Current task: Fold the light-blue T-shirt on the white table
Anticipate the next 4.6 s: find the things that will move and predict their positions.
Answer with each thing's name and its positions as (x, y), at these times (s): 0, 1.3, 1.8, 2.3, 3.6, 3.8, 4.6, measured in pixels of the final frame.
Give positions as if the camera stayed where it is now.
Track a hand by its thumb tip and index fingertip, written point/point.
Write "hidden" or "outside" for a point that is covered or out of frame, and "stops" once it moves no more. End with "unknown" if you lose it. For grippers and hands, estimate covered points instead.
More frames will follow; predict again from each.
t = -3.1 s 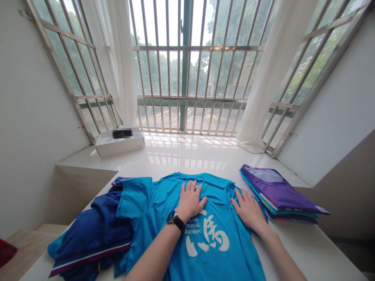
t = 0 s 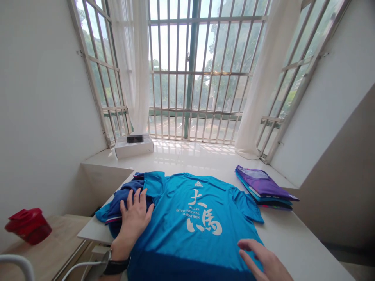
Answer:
light-blue marathon T-shirt: (196, 220) (195, 220) (193, 210) (192, 211) (198, 211) stops
left hand: (148, 204)/(145, 192) (190, 182)/(181, 175) (187, 176)/(179, 171) (192, 177)/(190, 169) (221, 176)/(223, 182) (226, 183)/(224, 182) (230, 196)/(225, 181)

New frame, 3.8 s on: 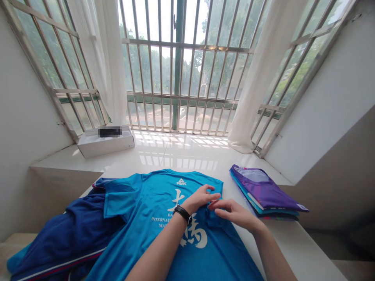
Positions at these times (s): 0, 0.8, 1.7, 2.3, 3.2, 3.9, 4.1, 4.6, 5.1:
left hand: (221, 193)/(217, 190) (225, 212)/(218, 186) unknown
right hand: (214, 210)/(209, 212) (231, 182)/(218, 191) (221, 186)/(220, 182) (218, 183)/(217, 186) (214, 177)/(213, 180) (214, 177)/(217, 180) (212, 177)/(216, 179) (217, 182)/(216, 181) (194, 189)/(203, 181)

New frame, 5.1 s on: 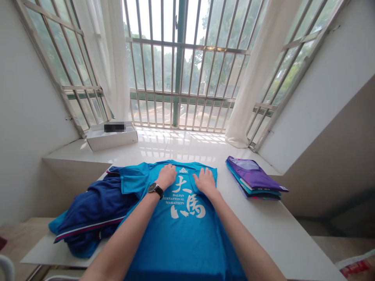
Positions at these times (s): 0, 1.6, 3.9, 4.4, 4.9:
light-blue marathon T-shirt: (182, 208) (191, 209) stops
left hand: (176, 173)/(176, 170) (222, 195)/(225, 195) (225, 188)/(225, 184) (223, 186)/(224, 183) (233, 203)/(232, 192)
right hand: (194, 175)/(202, 170) outside/(262, 274) unknown

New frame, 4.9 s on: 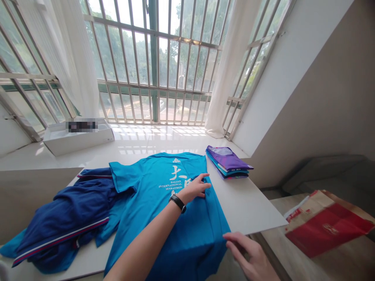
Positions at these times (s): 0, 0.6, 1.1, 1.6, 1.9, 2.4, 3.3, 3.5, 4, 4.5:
left hand: (212, 185)/(211, 176) (213, 190)/(208, 178) (203, 174)/(196, 167) (200, 170)/(192, 166) (199, 170)/(193, 168) (195, 171)/(190, 170) (187, 159)/(184, 159) (186, 159)/(183, 158) (187, 159)/(186, 158) (187, 159)/(191, 157)
right hand: (228, 243)/(220, 243) (223, 194)/(221, 193) (206, 165)/(205, 165) (197, 161)/(195, 159) (197, 162)/(196, 161) (197, 160)/(197, 160) (191, 178)/(192, 176) (192, 177)/(193, 178) stops

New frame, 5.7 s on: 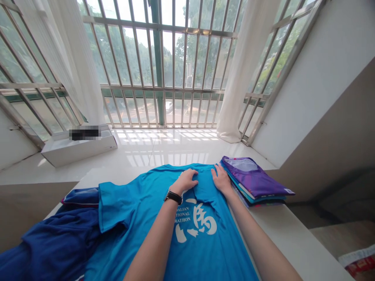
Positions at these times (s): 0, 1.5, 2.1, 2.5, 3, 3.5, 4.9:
light-blue marathon T-shirt: (189, 226) (186, 229) (185, 231) (186, 232) (185, 235) (185, 229) (187, 235)
left hand: (197, 182)/(198, 174) (207, 201)/(206, 187) outside outside outside outside outside
right hand: (212, 170)/(214, 166) (226, 216)/(219, 206) (228, 217)/(225, 204) outside outside outside outside

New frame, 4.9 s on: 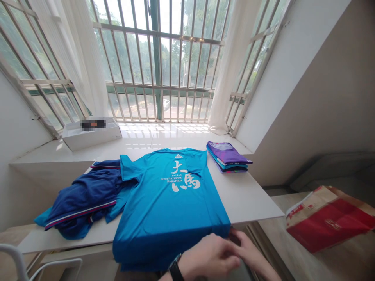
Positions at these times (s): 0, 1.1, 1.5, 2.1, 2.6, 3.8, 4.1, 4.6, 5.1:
left hand: (231, 246)/(237, 250) (206, 181)/(210, 174) (208, 177)/(210, 173) (198, 178)/(200, 178) (197, 180)/(197, 180) (188, 153)/(187, 152) (186, 154)/(186, 150) (195, 162)/(194, 156) (181, 175)/(175, 159)
right hand: (224, 240)/(222, 237) (207, 179)/(204, 172) (207, 180)/(203, 173) (207, 175)/(205, 169) (197, 165)/(195, 160) (196, 165)/(197, 160) (197, 165)/(198, 159) (199, 165)/(201, 158) (195, 167)/(201, 159)

